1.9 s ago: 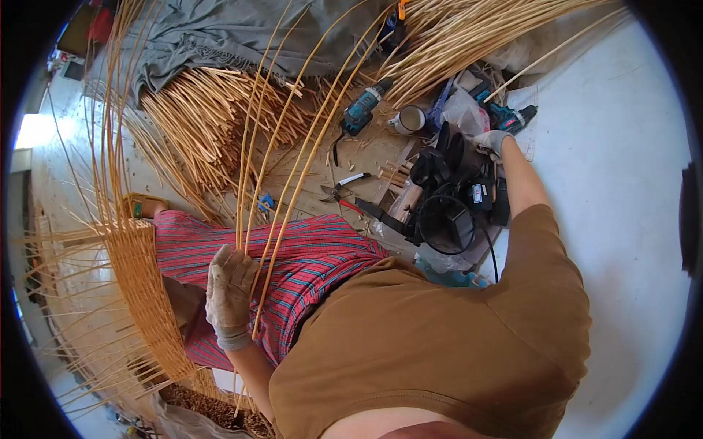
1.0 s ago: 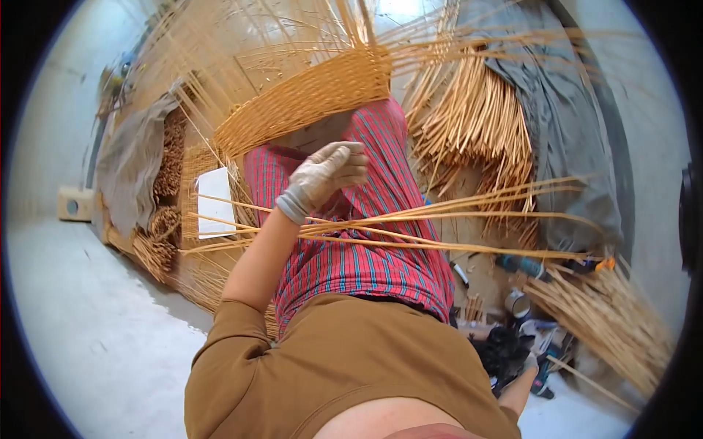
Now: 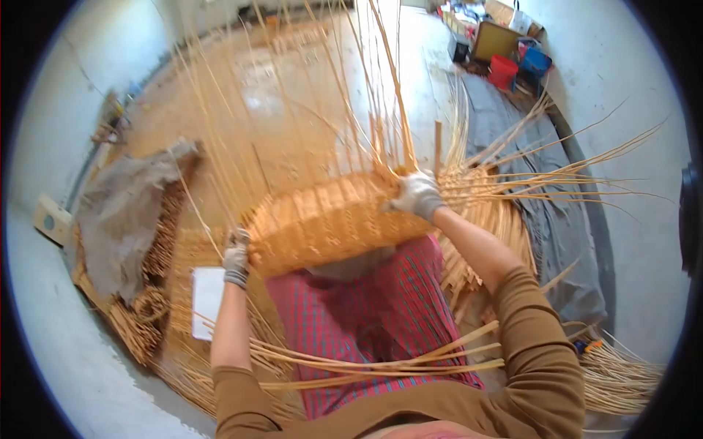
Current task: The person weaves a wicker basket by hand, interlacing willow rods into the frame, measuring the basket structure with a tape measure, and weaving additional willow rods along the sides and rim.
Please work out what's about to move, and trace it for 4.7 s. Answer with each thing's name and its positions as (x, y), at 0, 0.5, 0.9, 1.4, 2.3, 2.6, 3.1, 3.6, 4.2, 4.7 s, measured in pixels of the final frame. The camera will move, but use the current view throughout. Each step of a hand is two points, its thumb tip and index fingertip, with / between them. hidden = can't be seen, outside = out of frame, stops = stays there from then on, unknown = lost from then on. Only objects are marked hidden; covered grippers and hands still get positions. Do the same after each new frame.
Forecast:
wicker basket: (335, 219) (384, 305) (400, 320) (367, 271) (354, 235) (355, 233) (366, 223) (381, 235) (381, 234) (375, 237)
left hand: (243, 234)/(245, 231) outside/(290, 387) outside/(318, 436) (169, 346)/(166, 317) (233, 255)/(229, 250) (231, 264)/(227, 261) (246, 251)/(247, 251) (325, 291)/(312, 241) (326, 283)/(308, 252) (351, 281)/(339, 236)
right hand: (381, 209)/(400, 188) (496, 300)/(515, 255) (562, 320)/(549, 317) (562, 204)/(527, 198) (479, 170)/(467, 172) (481, 180)/(470, 183) (479, 161)/(475, 167) (304, 220)/(303, 209) (277, 213)/(276, 222) (309, 208)/(308, 222)

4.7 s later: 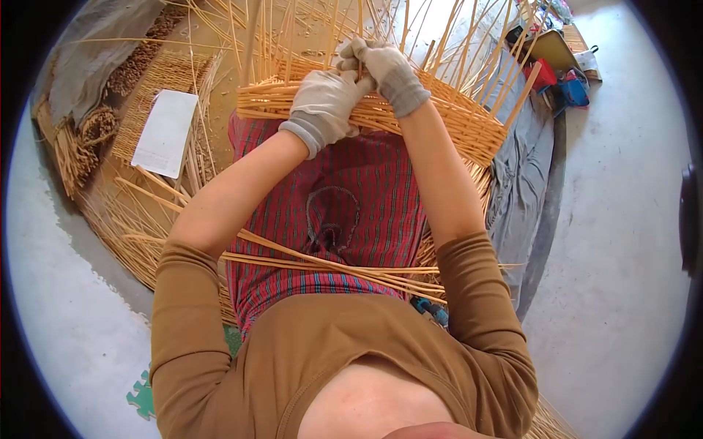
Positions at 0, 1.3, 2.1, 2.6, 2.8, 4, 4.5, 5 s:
wicker basket: (379, 110) (521, 172) (468, 190) (394, 76) (393, 57) (349, 101) (353, 90) (336, 74)
left hand: (352, 129)/(365, 81) (296, 110)/(294, 53) (291, 161)/(329, 128) (290, 71)/(303, 41) (306, 30)/(300, 9) (245, 111)/(256, 89) (266, 104)/(273, 89) (285, 32)/(280, 24)
right hand: (350, 44)/(339, 56) (443, 234)/(519, 144) (512, 282)/(535, 282) (462, 113)/(481, 96) (467, 72)/(479, 55) (414, 158)/(440, 146) (404, 140)/(419, 127) outside

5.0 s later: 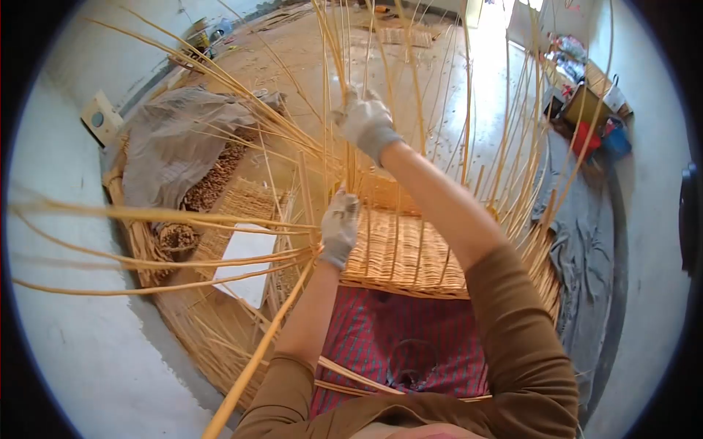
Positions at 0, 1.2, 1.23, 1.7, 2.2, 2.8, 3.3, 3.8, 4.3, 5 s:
wicker basket: (406, 244) (435, 267) (435, 267) (436, 261) (427, 255) (420, 258) (415, 254) (409, 245) (409, 251) (405, 252)
left hand: (355, 201)/(349, 187) (333, 188)/(319, 168) (352, 191)/(334, 169) (499, 277)/(506, 263) (501, 300)/(513, 287) (498, 310)/(504, 291) (503, 311)/(506, 297) (503, 310)/(512, 291) (489, 308)/(508, 286) (481, 280)/(502, 278)
right hand: (342, 111)/(339, 110) (497, 303)/(496, 292) (521, 295)/(521, 284) (547, 277)/(517, 263) (533, 245)/(519, 251) (537, 247)/(517, 254) (541, 248)/(526, 263) (535, 248)/(518, 261) (540, 247)/(519, 255) (537, 257)/(513, 268)

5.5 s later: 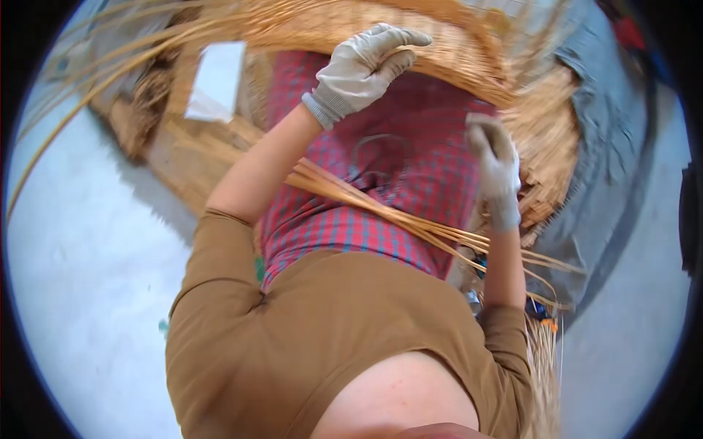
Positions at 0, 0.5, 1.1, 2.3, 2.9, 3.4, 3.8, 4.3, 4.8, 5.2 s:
wicker basket: (395, 38) (395, 38) (395, 38) (393, 28) (410, 32) (420, 37) (437, 27) (404, 31) (366, 43) (392, 36)
bunch of willow rods: (379, 211) (332, 183) (387, 217) (387, 217) (387, 217) (387, 217) (387, 217) (387, 217) (387, 217) (338, 197)
single willow rod: hidden (298, 162) (540, 170) (523, 58) (560, 107) (588, 145) (395, 87) outside hidden hidden
left hand: (405, 57)/(425, 47) (238, 141)/(239, 126) (448, 121)/(445, 116) (499, 84)/(483, 83) (498, 95)/(492, 58) (495, 102)/(525, 71) (496, 89)/(490, 98) (541, 15)/(526, 13) (520, 69)/(525, 43) (249, 139)/(257, 130)
right hand: (470, 132)/(470, 120) (359, 206)/(349, 191) (486, 159)/(513, 127) (564, 51)/(570, 35) (561, 113)/(553, 95) (585, 147)/(566, 140) (537, 66)/(532, 55) (490, 65)/(506, 75) (502, 63)/(519, 62) (365, 213)/(361, 201)

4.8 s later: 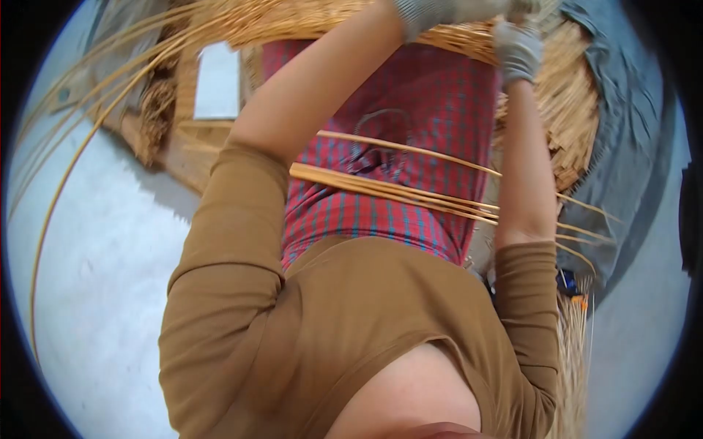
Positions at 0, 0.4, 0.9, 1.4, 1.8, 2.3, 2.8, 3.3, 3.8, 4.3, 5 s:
wicker basket: (351, 16) (372, 4) (372, 4) (372, 4) outside outside outside outside (349, 7) (364, 7) (364, 7)
bunch of willow rods: (390, 193) (343, 178) (390, 181) stops
single willow rod: hidden (332, 179) outside (518, 43) (559, 91) (562, 77) (562, 51) (505, 40) (573, 40) stops
single willow rod: (417, 150) (417, 150) (417, 150) (417, 150) (417, 150) (417, 150) (417, 150) (417, 150) (417, 150) (324, 36) (562, 81)
left hand: (505, 11)/outside (241, 133)/(248, 123) (234, 91)/(238, 82) (397, 22)/outside outside outside (464, 27)/(457, 31) (457, 15)/(451, 28) (471, 26)/(443, 5) (253, 88)/(260, 78) (398, 45)/(387, 22)
right hand: (500, 16)/(520, 14) (362, 194)/(356, 181) (550, 106)/(549, 92) (567, 68)/(548, 56) (603, 102)/(602, 96) (610, 85)/(607, 80) (563, 31)/(562, 28) outside (534, 39)/(526, 35) (602, 102)/(603, 88) (558, 62)/(560, 62)

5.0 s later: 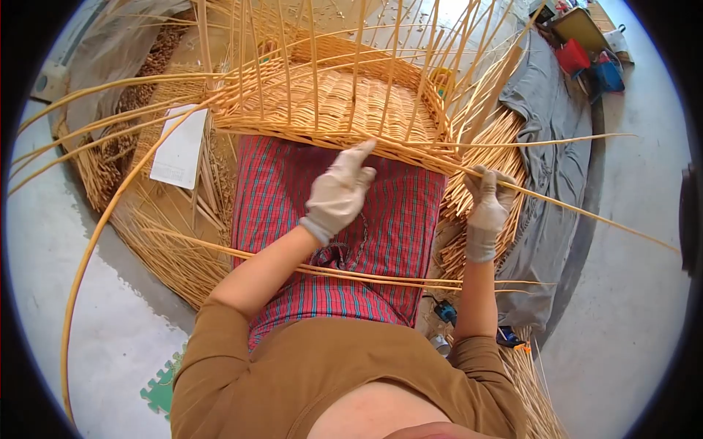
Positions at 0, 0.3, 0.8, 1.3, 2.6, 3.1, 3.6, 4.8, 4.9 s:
wicker basket: (335, 104) (338, 103) (339, 99) (371, 114) (338, 118) (352, 117) (367, 104) hidden hidden
single willow rod: (494, 182) (501, 142) (502, 164) (542, 175) (534, 182) (534, 182) (534, 182) hidden hidden
left hand: (371, 162)/(366, 140) (401, 139)/(392, 141) (401, 126)/(395, 137) (446, 117)/(435, 97) (408, 137)/(415, 119) (405, 145)/(427, 126) (332, 122)/(352, 100) (361, 11)/outside (361, 11)/outside
right hand: (494, 173)/(496, 172) (488, 136)/(488, 133) (493, 160)/(478, 163) (517, 160)/(521, 155) (436, 148)/(464, 144) (425, 144)/(437, 120) (431, 135)/(445, 111) (324, 260)/(323, 260) (319, 271)/(319, 272)

